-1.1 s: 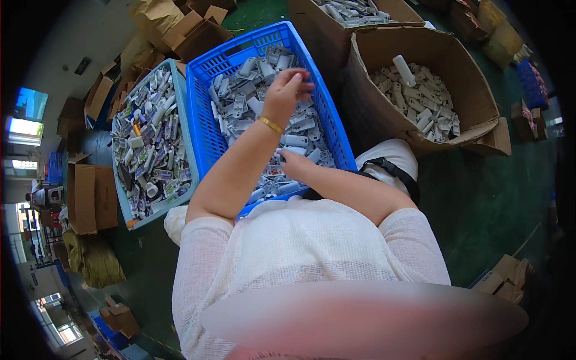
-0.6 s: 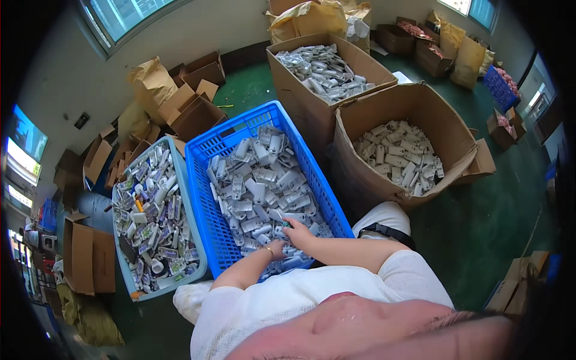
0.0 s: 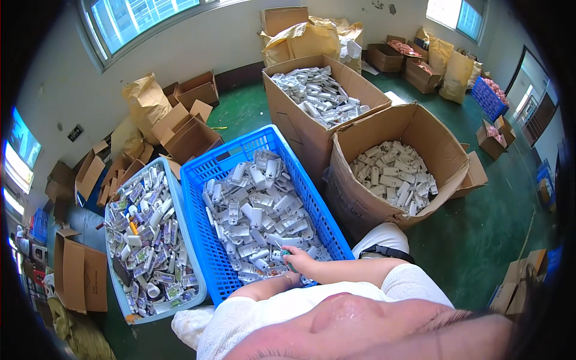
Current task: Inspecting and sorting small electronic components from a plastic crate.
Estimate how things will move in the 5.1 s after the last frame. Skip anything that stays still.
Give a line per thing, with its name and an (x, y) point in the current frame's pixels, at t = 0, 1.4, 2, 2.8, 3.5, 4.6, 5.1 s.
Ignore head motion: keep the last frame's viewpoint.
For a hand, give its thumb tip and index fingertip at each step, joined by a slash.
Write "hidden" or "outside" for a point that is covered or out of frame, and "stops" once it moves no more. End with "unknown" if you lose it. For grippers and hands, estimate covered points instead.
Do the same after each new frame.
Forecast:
white plastic casing: hidden (275, 256) (267, 261) (258, 267) (260, 263) (364, 158) hidden
green-handled screwdriver: (285, 254) (287, 245) (285, 248) (276, 273) (272, 269) hidden hidden
left hand: (302, 311)/(301, 302) (281, 267)/(268, 250) (264, 263)/(259, 258) (259, 270)/(256, 262) (259, 265)/(256, 260) (293, 203)/(293, 194) (282, 257)/(279, 250)
right hand: (280, 260)/(277, 250) (280, 256)/(280, 238) (279, 259)/(278, 243) (279, 278)/(269, 271) (277, 272)/(267, 263) (295, 276)/(282, 272) (293, 287)/(284, 283)

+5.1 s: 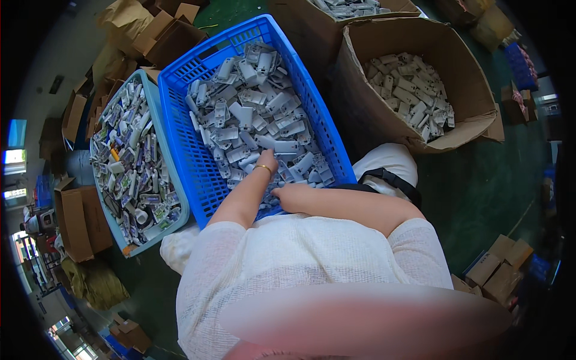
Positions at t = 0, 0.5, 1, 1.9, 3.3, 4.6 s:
white plastic casing: hidden (264, 145) (233, 178) (242, 174) stops
green-handled screwdriver: hidden hidden (271, 174) (264, 188) (259, 184) (260, 188)
left hand: (276, 163)/(274, 154) (256, 145)/(254, 144) (230, 172)/(230, 168) (246, 180)/(244, 174) (248, 179)/(245, 170) (243, 180)/(239, 171)
right hand: (284, 201)/(275, 195) (284, 202)/(274, 194) (271, 181)/(265, 166) (267, 193)/(254, 183) stops

